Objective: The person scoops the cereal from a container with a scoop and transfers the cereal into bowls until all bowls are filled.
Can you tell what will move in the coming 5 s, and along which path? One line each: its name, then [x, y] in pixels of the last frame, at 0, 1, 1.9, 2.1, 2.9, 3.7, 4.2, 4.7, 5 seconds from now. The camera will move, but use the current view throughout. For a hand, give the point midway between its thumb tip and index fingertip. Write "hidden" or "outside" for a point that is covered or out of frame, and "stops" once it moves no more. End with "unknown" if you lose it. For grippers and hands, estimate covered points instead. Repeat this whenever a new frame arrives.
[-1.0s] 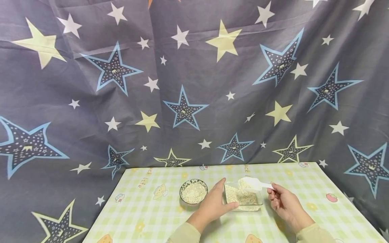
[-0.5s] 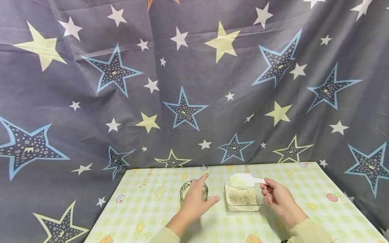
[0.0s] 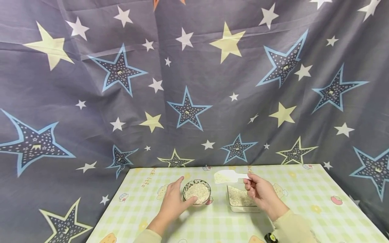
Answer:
white plastic scoop: [229, 176] [213, 177] [205, 177] [204, 178] [200, 180] [200, 180] [200, 181] [200, 181] [197, 183]
right hand: [243, 174] [225, 174] [216, 173] [214, 172] [209, 172] [208, 172] [207, 173] [201, 178] [199, 185]

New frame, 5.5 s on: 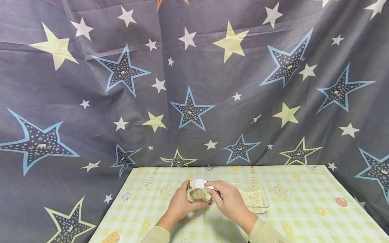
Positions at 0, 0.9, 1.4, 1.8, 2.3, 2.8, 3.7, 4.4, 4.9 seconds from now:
white plastic scoop: [200, 184] [200, 183] [203, 182] [206, 181] [214, 177] [230, 175] [254, 185] [250, 193] [250, 194]
left hand: [192, 189] [192, 189] [193, 190] [194, 189] [199, 186] [210, 186] [231, 191] stops
right hand: [202, 186] [201, 187] [204, 185] [207, 183] [217, 179] [233, 176] [260, 177] [258, 186] [261, 189]

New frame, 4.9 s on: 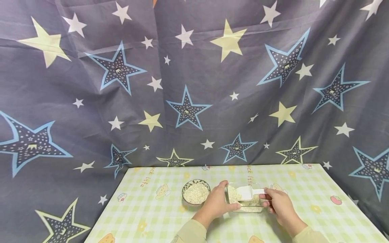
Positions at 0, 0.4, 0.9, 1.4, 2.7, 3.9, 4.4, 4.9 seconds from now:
white plastic scoop: [247, 193] [253, 187] [251, 182] [243, 178] [215, 179] [201, 182] stops
left hand: [228, 192] [228, 191] [228, 189] [207, 183] [187, 190] stops
right hand: [258, 188] [266, 188] [265, 185] [257, 180] [227, 177] [209, 176] [207, 177] [204, 180]

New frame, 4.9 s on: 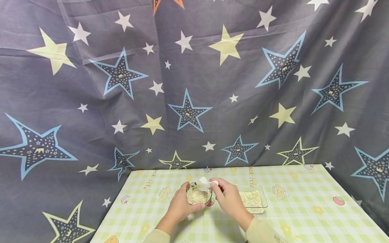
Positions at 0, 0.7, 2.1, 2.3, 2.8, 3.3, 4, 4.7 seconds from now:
white plastic scoop: [204, 184] [203, 183] [218, 175] [231, 177] [254, 183] [261, 191] [254, 194] [246, 194]
left hand: [191, 192] [192, 191] [192, 190] [196, 185] [220, 190] [230, 193] stops
right hand: [205, 182] [205, 188] [224, 178] [235, 175] [262, 175] [263, 179] [261, 185] [256, 189]

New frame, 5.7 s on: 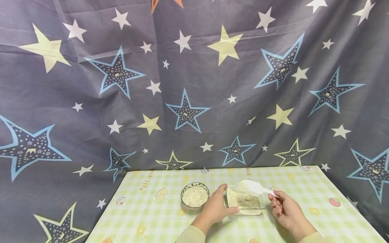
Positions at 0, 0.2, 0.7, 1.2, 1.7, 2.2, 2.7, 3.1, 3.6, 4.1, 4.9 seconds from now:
white plastic scoop: [253, 188] [253, 188] [250, 188] [249, 189] [247, 191] [242, 192] [235, 193] [232, 193] [225, 193] [214, 190] [208, 189]
left hand: [227, 195] [227, 195] [226, 192] [223, 192] [209, 191] [192, 190] [189, 192] stops
right hand: [267, 190] [266, 189] [265, 188] [264, 190] [263, 190] [256, 190] [249, 190] [246, 190] [239, 189] [228, 186] [218, 183]

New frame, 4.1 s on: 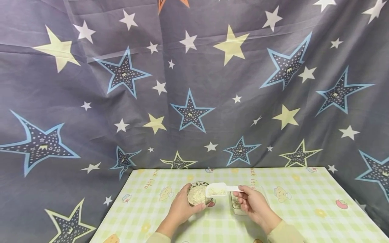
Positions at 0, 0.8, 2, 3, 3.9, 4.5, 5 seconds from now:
white plastic scoop: [219, 190] [213, 188] [204, 193] [208, 187] [259, 185] [258, 193] [257, 197]
left hand: [193, 193] [193, 192] [193, 192] [193, 192] [221, 190] unknown
right hand: [232, 186] [223, 182] [206, 190] [213, 189] [269, 179] [268, 184] [266, 188]

